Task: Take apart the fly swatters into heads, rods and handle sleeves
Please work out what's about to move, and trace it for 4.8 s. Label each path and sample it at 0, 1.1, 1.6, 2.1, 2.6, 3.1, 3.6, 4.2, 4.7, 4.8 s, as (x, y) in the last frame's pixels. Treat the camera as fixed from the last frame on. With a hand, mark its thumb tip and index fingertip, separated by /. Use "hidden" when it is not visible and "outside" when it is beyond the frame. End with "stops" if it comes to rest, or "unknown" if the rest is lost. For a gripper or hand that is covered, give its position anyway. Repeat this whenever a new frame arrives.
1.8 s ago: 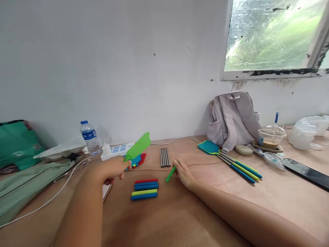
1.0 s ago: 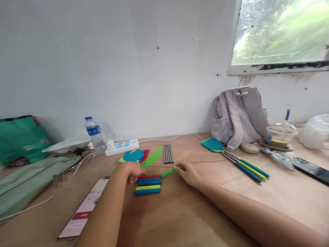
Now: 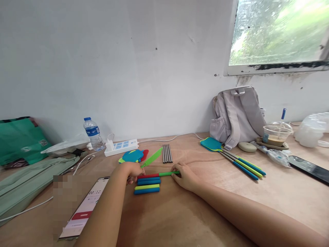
green swatter head: (153, 158) hidden (150, 129) (170, 137) (163, 139) (155, 165) (162, 164) (108, 138) (122, 145) (122, 147)
metal rod: hidden hidden (151, 173) (178, 182) (185, 153) hidden hidden (214, 148) (204, 156) (204, 157)
right hand: (174, 175)/(171, 173) (175, 173)/(173, 171) (171, 178)/(171, 177) (174, 162)/(174, 164) (180, 153)/(178, 156) (181, 169)/(182, 176) (189, 167)/(198, 173) (204, 132)/(210, 142) (204, 136)/(205, 141) (202, 137)/(204, 143)

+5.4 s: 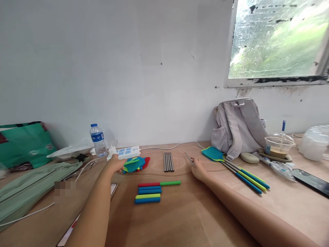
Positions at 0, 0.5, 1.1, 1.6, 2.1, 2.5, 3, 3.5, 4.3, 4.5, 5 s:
green swatter head: (131, 163) (122, 168) stops
metal rod: (190, 161) (176, 158) (172, 161) stops
group of red, blue and lime sleeves: (149, 193) (149, 193) (149, 193) (149, 193) (152, 194) (149, 195) (150, 190) (148, 185) (150, 186) (152, 191) (152, 198)
left hand: (128, 161)/(119, 155) (157, 168)/(158, 164) (164, 172)/(169, 168) (156, 168)/(159, 172) (159, 192)/(152, 180) (138, 183)/(140, 176) (136, 184)/(140, 177) (137, 187)/(139, 180) (139, 183)/(141, 179) (139, 181)/(141, 178) (138, 180)/(140, 177)
right hand: (192, 167)/(188, 159) (179, 165)/(176, 161) (176, 167)/(171, 164) (182, 167)/(180, 166) (186, 187)/(177, 181) (167, 209)/(162, 185) (165, 208)/(158, 184) (165, 207)/(157, 186) (182, 184)/(176, 181) (182, 185)/(176, 181) (219, 169)/(213, 164)

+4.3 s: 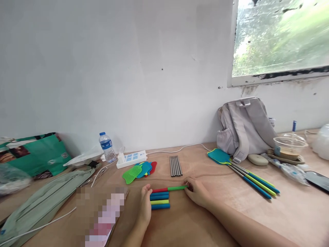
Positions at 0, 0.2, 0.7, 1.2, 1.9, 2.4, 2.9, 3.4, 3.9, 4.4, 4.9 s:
green handle sleeve: (177, 188) (179, 191) (180, 195) stops
blue swatter head: (219, 156) (219, 156) (219, 156) (219, 156) (227, 136) (244, 190) (227, 184) (226, 183) (232, 173) (215, 167) (220, 165)
metal rod: hidden hidden hidden (236, 167) (220, 165) (212, 205) (205, 203) (202, 205) (206, 187) (208, 190) (209, 188)
blue handle sleeve: hidden hidden hidden hidden (215, 195) (195, 216) (190, 218) (186, 225) (174, 211) (138, 177) (191, 205)
group of red, blue and lime sleeves: (159, 199) (161, 203) (161, 207) stops
left hand: (148, 190)/(150, 185) (148, 188)/(150, 184) (147, 187)/(149, 184) (150, 188)/(150, 186) (165, 195)/(166, 194) (196, 221)/(199, 212) (194, 216)/(197, 223) (191, 211)/(191, 230) (172, 214)/(184, 196) (140, 184)/(141, 171) (179, 215)/(191, 204)
right hand: (189, 190)/(183, 187) (190, 191)/(183, 186) (226, 174)/(220, 169) (240, 169)/(242, 169) (218, 167)/(219, 173) (194, 205)/(208, 220) (190, 204)/(204, 213) (195, 205)/(207, 209) (206, 185)/(215, 190) (206, 186)/(213, 189) (206, 183)/(212, 185)

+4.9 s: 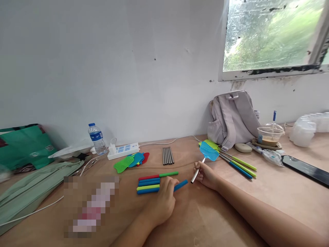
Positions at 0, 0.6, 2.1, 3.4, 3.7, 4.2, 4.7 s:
blue swatter head: (209, 152) (214, 150) (212, 152) (194, 141) (208, 132) (175, 166) (171, 171)
metal rod: (197, 172) (203, 167) (203, 168) (205, 177) (206, 173) (206, 173) (193, 173)
blue handle sleeve: (179, 186) (181, 177) (166, 177) (170, 176) stops
left hand: (169, 196)/(180, 185) (192, 187)/(195, 185) (182, 177)/(185, 180) (185, 178)/(192, 166) (195, 169)/(186, 152) (178, 159)/(174, 150) (173, 169)/(169, 164)
right hand: (195, 167)/(200, 169) (200, 162)/(204, 165) (200, 162)/(204, 165) (198, 158)/(196, 160) (203, 156)/(197, 153) (192, 171)/(191, 173) (191, 173)/(192, 180)

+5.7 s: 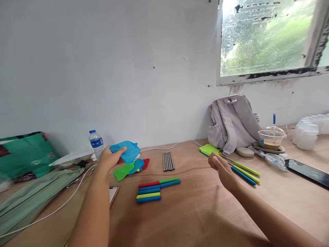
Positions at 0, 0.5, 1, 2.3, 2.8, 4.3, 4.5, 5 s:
blue swatter head: (126, 151) (129, 159) (133, 168) stops
metal rod: (216, 168) (212, 179) hidden (173, 161) stops

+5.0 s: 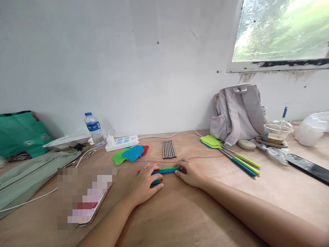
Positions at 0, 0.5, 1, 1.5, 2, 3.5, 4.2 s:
lime swatter head with rod: (211, 141) (211, 141) (211, 141) (201, 119) (148, 169) (129, 159) (105, 150)
lime handle sleeve: (248, 161) (248, 161) hidden hidden hidden (184, 203) (185, 179)
group of red, blue and lime sleeves: (154, 177) (154, 177) (155, 178) (152, 178) (138, 187) stops
left hand: (162, 184)/(163, 182) (160, 182)/(161, 183) (161, 184)/(165, 179) (160, 178)/(165, 174) (168, 174)/(175, 183) (162, 168)/(150, 185) (116, 154)/(110, 164)
right hand: (177, 172)/(174, 167) (185, 165)/(181, 160) (235, 153)/(234, 153) (223, 143)/(221, 141) (180, 187)/(174, 183) (171, 218)/(176, 195) (182, 170)/(181, 172)

